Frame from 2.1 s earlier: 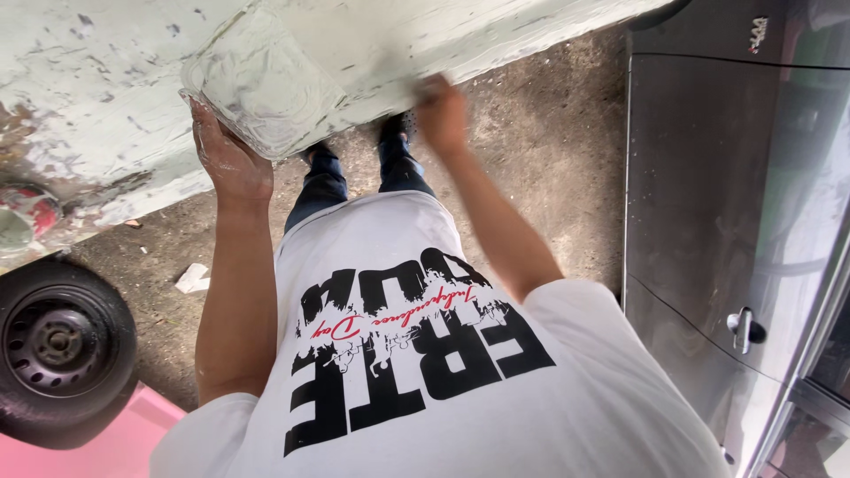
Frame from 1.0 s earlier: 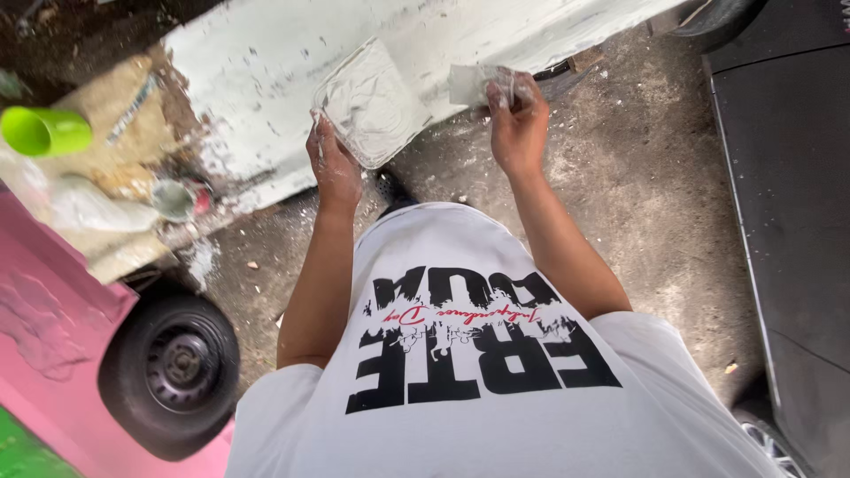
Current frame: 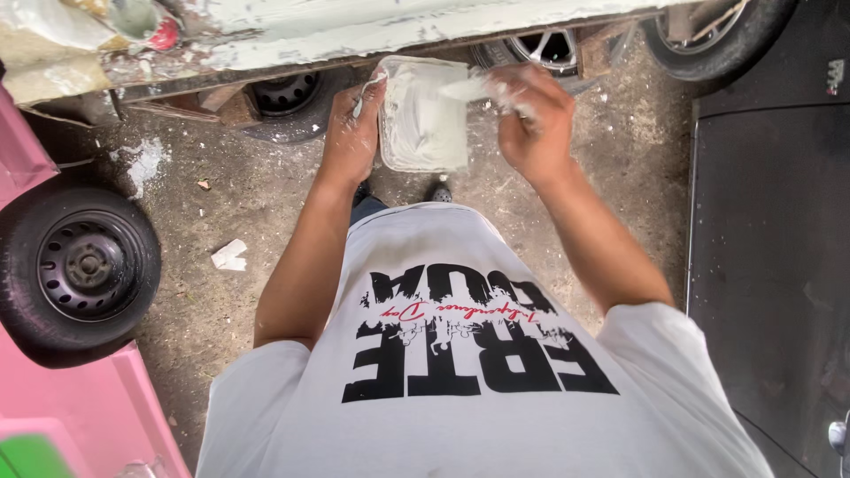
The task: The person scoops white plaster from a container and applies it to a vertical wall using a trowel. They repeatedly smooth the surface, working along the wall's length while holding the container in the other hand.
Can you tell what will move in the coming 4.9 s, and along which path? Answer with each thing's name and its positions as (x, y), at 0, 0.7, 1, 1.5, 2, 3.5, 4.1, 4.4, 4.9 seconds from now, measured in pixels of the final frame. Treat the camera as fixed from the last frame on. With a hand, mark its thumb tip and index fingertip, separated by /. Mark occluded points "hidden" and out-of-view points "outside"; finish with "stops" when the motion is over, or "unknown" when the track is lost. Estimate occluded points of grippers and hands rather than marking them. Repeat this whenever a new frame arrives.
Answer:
clear square plastic container of white plaster: (424, 114) (356, 108) (360, 108) (379, 116) (388, 123) (383, 97) (359, 59) (352, 61) (344, 57)
small flat plaster scraper: (470, 90) (377, 116) (392, 116) (411, 63) (423, 68) (423, 124) (384, 104) (406, 83) (421, 34)
left hand: (380, 86)/(381, 89) (315, 81)/(329, 95) (313, 77)/(328, 78) (338, 83)/(350, 83) (354, 84)/(358, 73) (336, 49)/(340, 53) (332, 78)/(339, 66) (320, 81)/(339, 82) (280, 73)/(293, 71)
right hand: (506, 98)/(477, 88) (394, 133)/(374, 137) (392, 112)/(364, 103) (430, 79)/(404, 64) (420, 75)/(402, 63) (443, 126)/(441, 131) (407, 111)/(408, 104) (427, 85)/(428, 76) (436, 35)/(430, 56)

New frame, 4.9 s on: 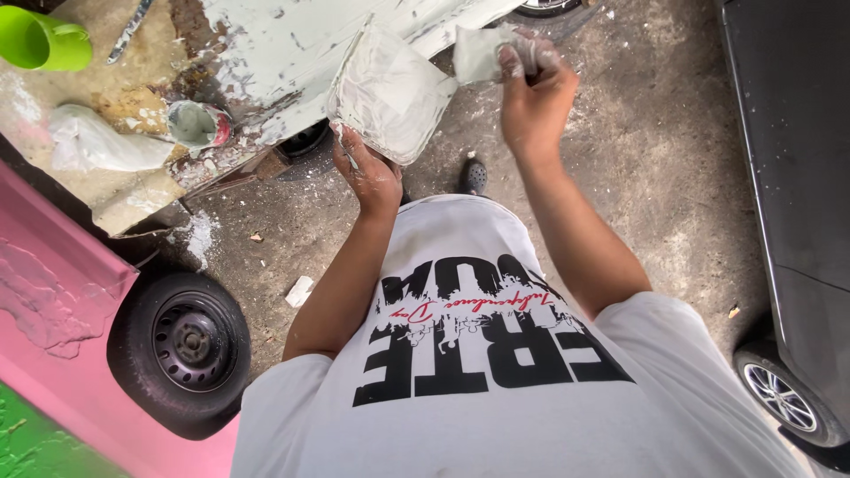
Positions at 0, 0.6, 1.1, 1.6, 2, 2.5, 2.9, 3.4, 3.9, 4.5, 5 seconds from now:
clear square plastic container of white plaster: (390, 93) (373, 85) (360, 47) (328, 30) (291, 93) (218, 166) (237, 177) (250, 151) (251, 130) (225, 111) (233, 92)
small flat plaster scraper: (481, 54) (459, 56) (420, 20) (381, 24) (330, 58) (267, 90) (281, 88) (234, 91) (197, 80) (244, 100) (254, 116)
left hand: (342, 133)/(344, 123) (308, 108)/(311, 92) (295, 25)/(297, 15) (282, 31)/(273, 24) (249, 117)/(242, 116) (178, 198)/(215, 203) (219, 213)/(244, 208) (228, 183)/(252, 179) (211, 149)/(227, 150) (186, 135)/(193, 133) (201, 107)/(207, 113)
right hand: (497, 50)/(495, 72) (481, 46)/(480, 35) (441, 2)/(434, 6) (395, 4)/outside (337, 35)/(328, 30) (282, 75)/(267, 75) (290, 79)/(278, 77) (240, 58)/(222, 70) (219, 64)/(213, 86) (252, 78)/(235, 98) (263, 76)/(248, 102)

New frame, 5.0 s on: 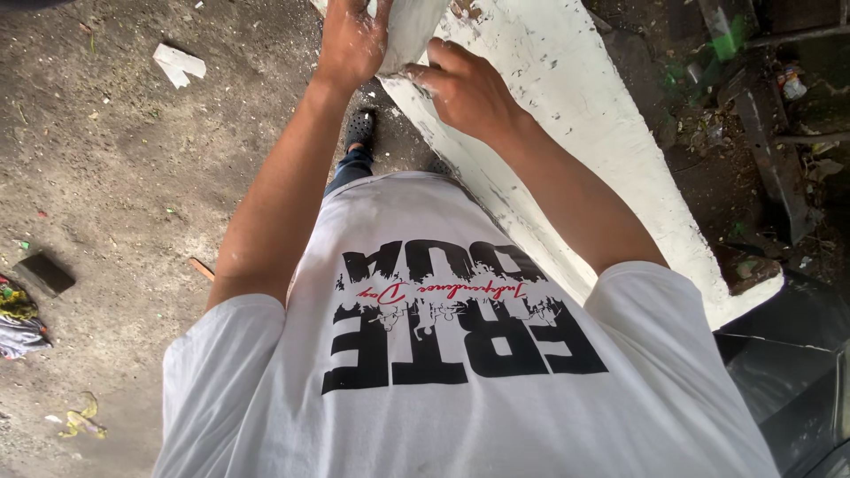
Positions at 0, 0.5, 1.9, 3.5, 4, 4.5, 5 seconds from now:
clear square plastic container of white plaster: (412, 29) (388, 40) (325, 83) (338, 99) (339, 100) (341, 106) (344, 112)
small flat plaster scraper: (397, 76) (428, 69) (421, 43) hidden (479, 119) (506, 148) hidden
left hand: outside (367, 4)/(355, 1) (285, 53)/(287, 82) (298, 74)/(291, 76) (296, 78)/(301, 95) unknown
right hand: (438, 81)/(410, 69) (447, 82)/(431, 70) (439, 69)/(417, 60) (448, 64)/(421, 49) (489, 128)/(457, 116) (516, 169)/(498, 153) (452, 85)/(421, 68)

